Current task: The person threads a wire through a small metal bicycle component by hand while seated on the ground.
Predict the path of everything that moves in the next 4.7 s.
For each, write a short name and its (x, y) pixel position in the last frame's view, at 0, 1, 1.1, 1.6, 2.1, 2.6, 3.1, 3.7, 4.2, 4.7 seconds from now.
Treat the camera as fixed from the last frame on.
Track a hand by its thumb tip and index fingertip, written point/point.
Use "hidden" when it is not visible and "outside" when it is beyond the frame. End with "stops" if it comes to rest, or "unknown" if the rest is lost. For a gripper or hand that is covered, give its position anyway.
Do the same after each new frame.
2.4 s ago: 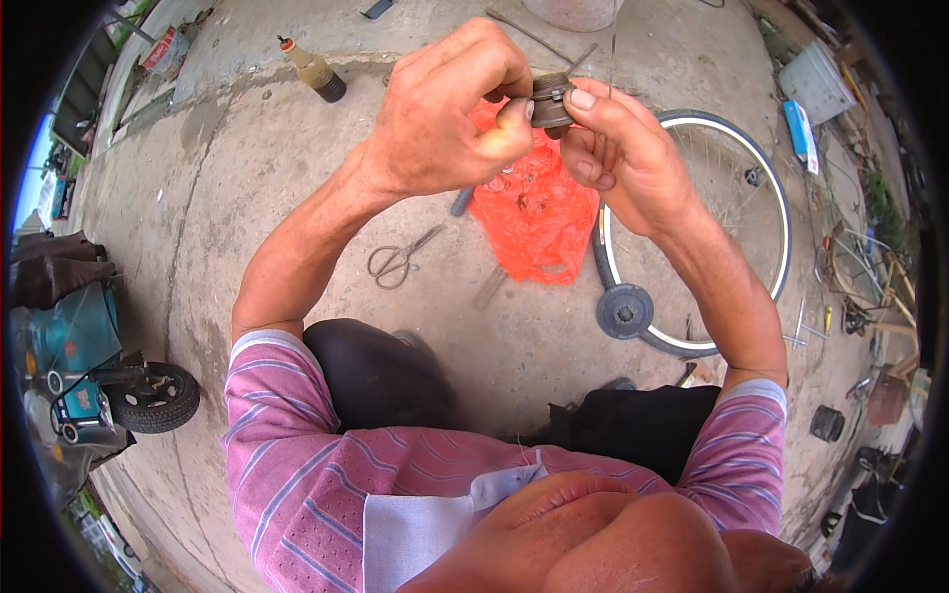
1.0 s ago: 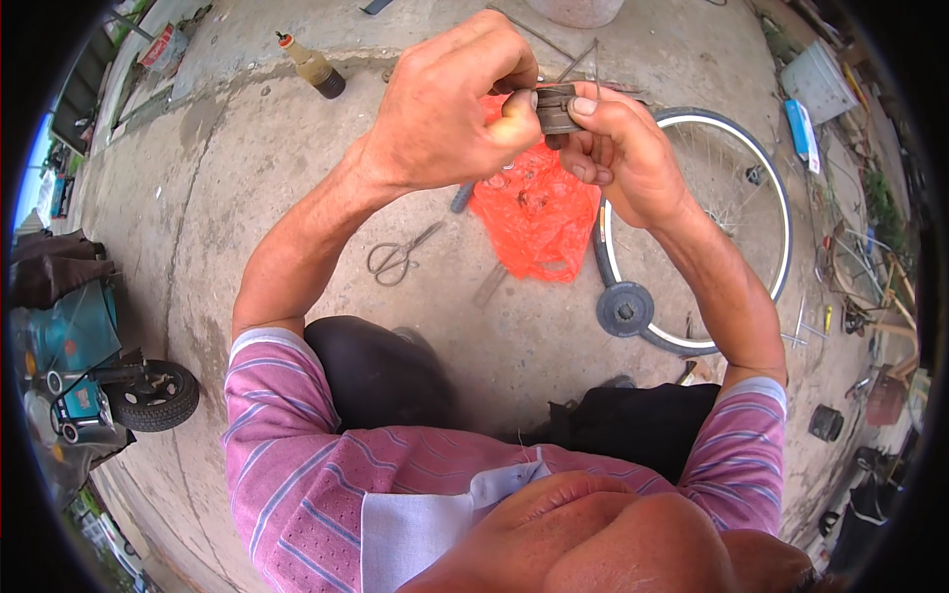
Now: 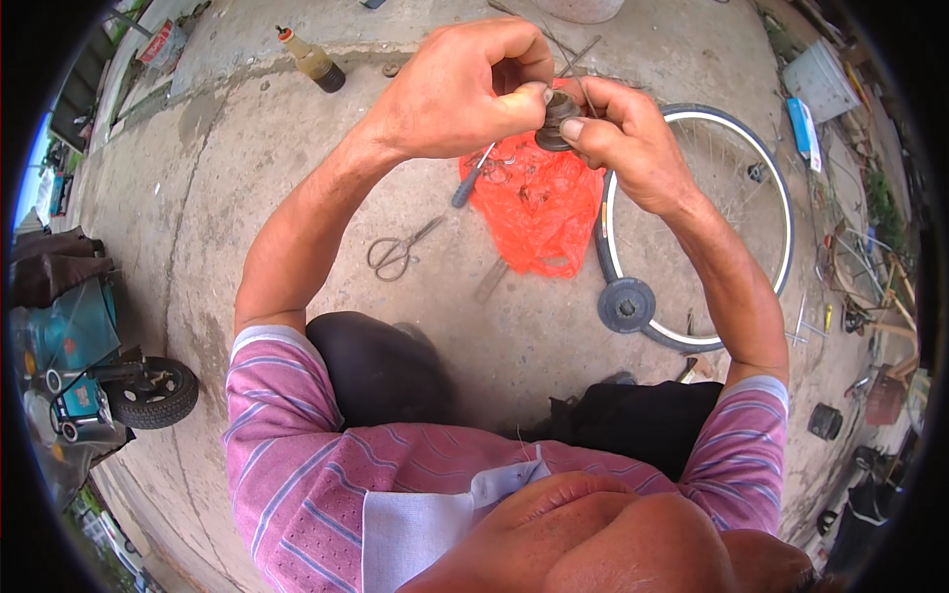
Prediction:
stepped metal freewheel core: (558, 122) (601, 138) (599, 137) (613, 122) (572, 142) (586, 115) (592, 108) (603, 97) (585, 102) (586, 96)
thin metal wire spoke: (583, 89) (578, 74) (574, 68) (621, 91) (595, 105) (528, 47) (551, 37) (602, 47) stops
left hand: (522, 92)/(523, 82) (554, 97)/(559, 80) (559, 101)/(564, 83) (554, 103)/(578, 87) (558, 87)/(586, 76) (525, 86)/(564, 81) (554, 86)/(573, 71) (564, 104)/(589, 96) (560, 87)/(584, 77) (559, 91)/(594, 88)
right hand: (569, 122)/(551, 114) (634, 120)/(550, 117) (640, 119)/(554, 121) (649, 103)/(565, 117) (588, 145)/(550, 126) (592, 137)/(593, 81) (595, 132)/(604, 88) (591, 117)/(598, 89) (591, 100)/(578, 94) (587, 92)/(573, 89)

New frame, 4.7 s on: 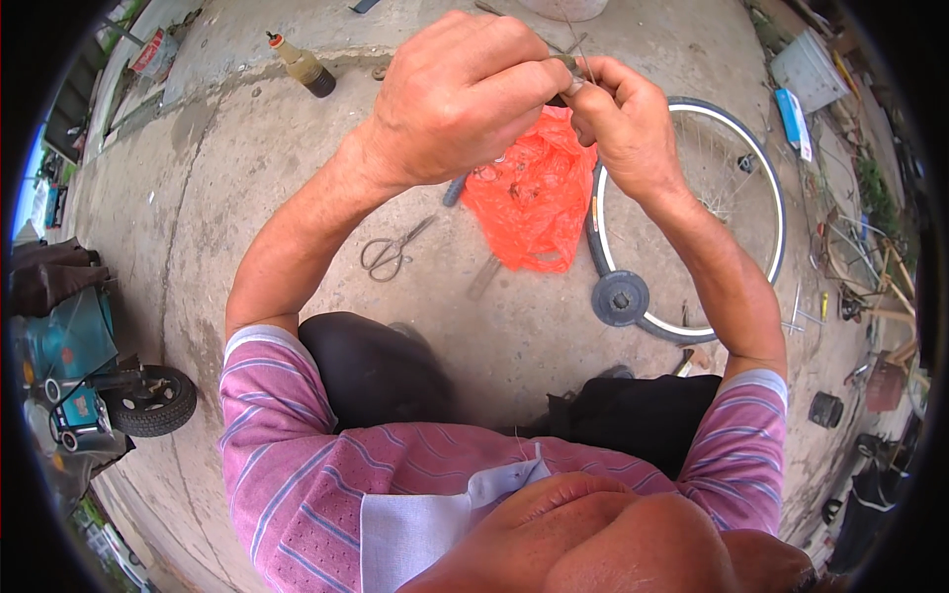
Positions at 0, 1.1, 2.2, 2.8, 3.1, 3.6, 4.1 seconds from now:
stepped metal freewheel core: (565, 86) (571, 87) (568, 70) (567, 64) (566, 62) (569, 77) (576, 74)
thin metal wire spoke: (577, 42) (574, 36) (643, 26) (666, 22) (662, 18) (659, 30) (648, 37)
left hand: (538, 82)/(570, 75) (553, 94)/(578, 52) (546, 107)/(561, 46) (546, 101)/(560, 39) (543, 95)/(559, 36) (549, 106)/(567, 48) (559, 105)/(572, 44)
right hand: (566, 83)/(554, 81) (599, 87)/(550, 79) (618, 62)/(603, 42) (647, 50)/(635, 34) (653, 61)/(634, 30) (638, 62)/(618, 35) (619, 71)/(604, 40)

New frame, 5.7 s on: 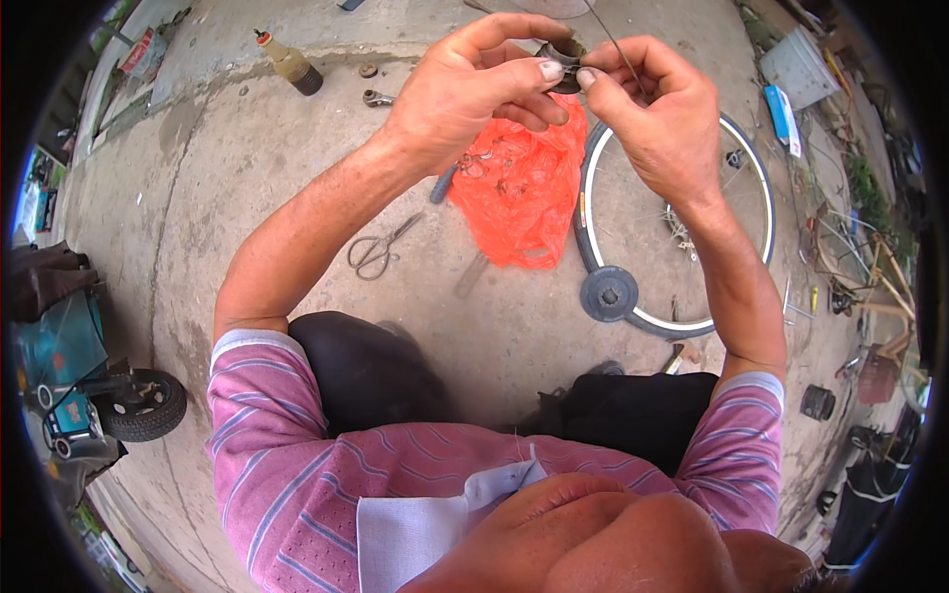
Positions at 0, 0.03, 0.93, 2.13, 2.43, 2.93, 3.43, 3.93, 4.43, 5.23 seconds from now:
stepped metal freewheel core: (562, 68) (562, 68) (562, 68) (568, 89) (570, 100) (572, 97) (579, 105) (574, 105) (572, 85) (585, 80)
thin metal wire spoke: (617, 47) (617, 48) (591, 35) (544, 38) (578, 46) (594, 47) hidden hidden hidden hidden
left hand: (541, 66)/(557, 35) (543, 68)/(557, 37) (543, 71)/(553, 39) (547, 86)/(561, 61) (553, 100)/(568, 73) (550, 98)/(568, 69) (558, 99)/(576, 77) (555, 99)/(574, 81) (544, 76)/(563, 57) (554, 82)/(575, 57)
right hand: (586, 78)/(589, 64) (588, 78)/(589, 65) (592, 70)/(596, 66) (593, 64)/(593, 68) (588, 72)/(581, 68) (592, 66)/(584, 58) (584, 79)/(566, 78) (584, 87)/(566, 90) (599, 90)/(571, 84) (611, 85)/(583, 95)

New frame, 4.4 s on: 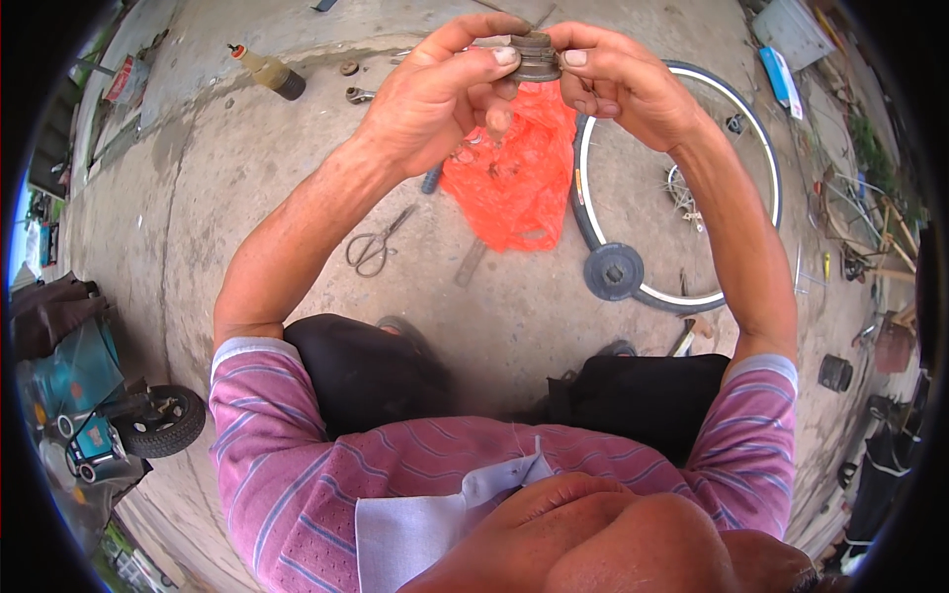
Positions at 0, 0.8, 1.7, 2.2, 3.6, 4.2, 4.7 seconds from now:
thin metal wire spoke: hidden hidden (501, 7) (499, 19) (503, 15) (528, 27) (415, 37)
left hand: (499, 53)/(521, 30) (508, 57)/(532, 27) (504, 63)/(505, 53) (464, 19)/(472, 22) (490, 63)/(500, 47) (486, 86)/(501, 60) outside
right hand: (564, 60)/(535, 57) (573, 53)/(546, 67) (553, 57)/(521, 73) (565, 45)/(521, 80) (523, 92)/(545, 26) (524, 100)/(510, 53) (523, 90)/(521, 34)

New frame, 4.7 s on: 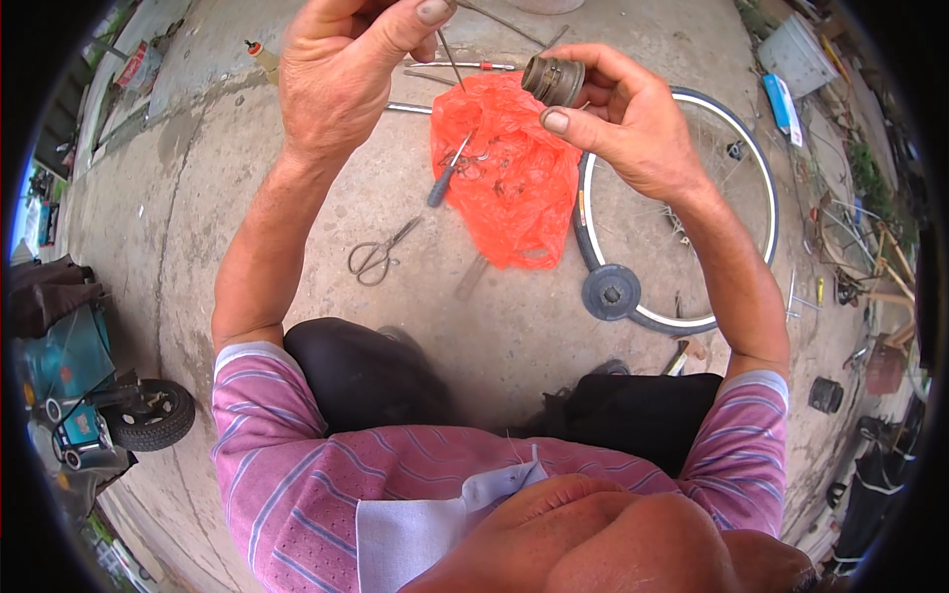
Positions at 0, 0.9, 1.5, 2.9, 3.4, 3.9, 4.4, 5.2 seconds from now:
stepped metal freewheel core: (553, 80) (559, 74) (564, 73) (556, 83) (558, 82) (555, 81) (552, 79) (602, 120)
thin metal wire spoke: (451, 56) (495, 40) (515, 34) (507, 44) (502, 41) (502, 45) (489, 39) (467, 170)
left hand: (423, 10)/outside outside outside outside/(440, 4) outside outside outside (444, 31)/(450, 42)
right hand: (545, 116)/(545, 60) (543, 112)/(551, 50) (543, 107)/(552, 49) (587, 79)/(533, 48) (588, 74)/(543, 54) (582, 81)/(538, 54) (576, 83)/(537, 50) (603, 77)/(576, 41)

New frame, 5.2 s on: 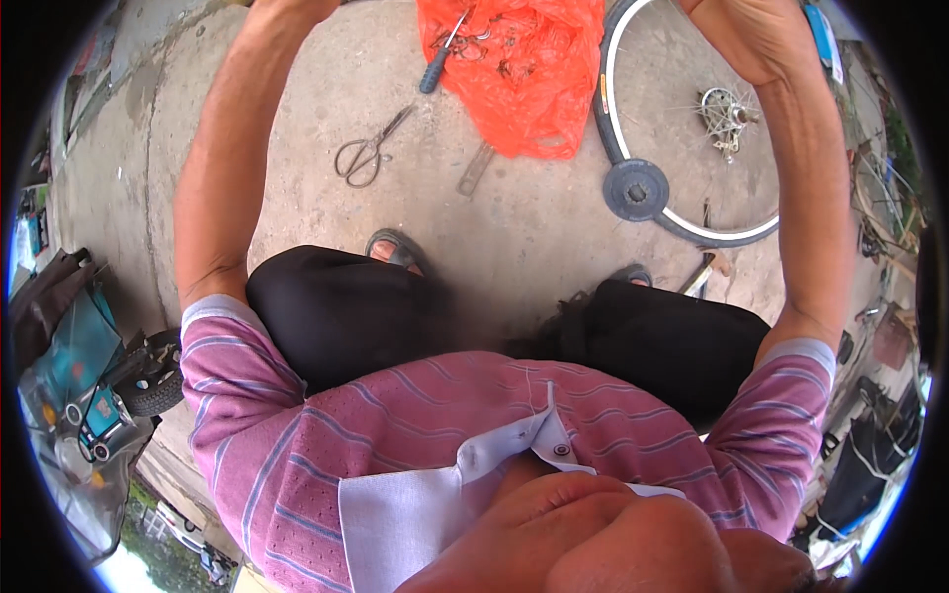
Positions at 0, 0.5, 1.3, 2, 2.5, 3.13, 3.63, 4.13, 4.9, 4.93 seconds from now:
stepped metal freewheel core: outside (666, 16) (672, 28) outside outside (654, 3) (654, 5) (662, 14) stops
thin metal wire spoke: (462, 46) (461, 79) hidden hidden hidden hidden hidden hidden hidden hidden
left hand: outside (470, 73)/(455, 81) (506, 29)/(501, 26) outside outside outside outside (661, 2)/(681, 0) outside outside
right hand: outside (682, 26)/outside (688, 42)/outside (672, 8)/outside (672, 11)/outside (675, 14)/outside (676, 13)/outside (670, 23)/outside (668, 14)/outside (670, 14)/outside

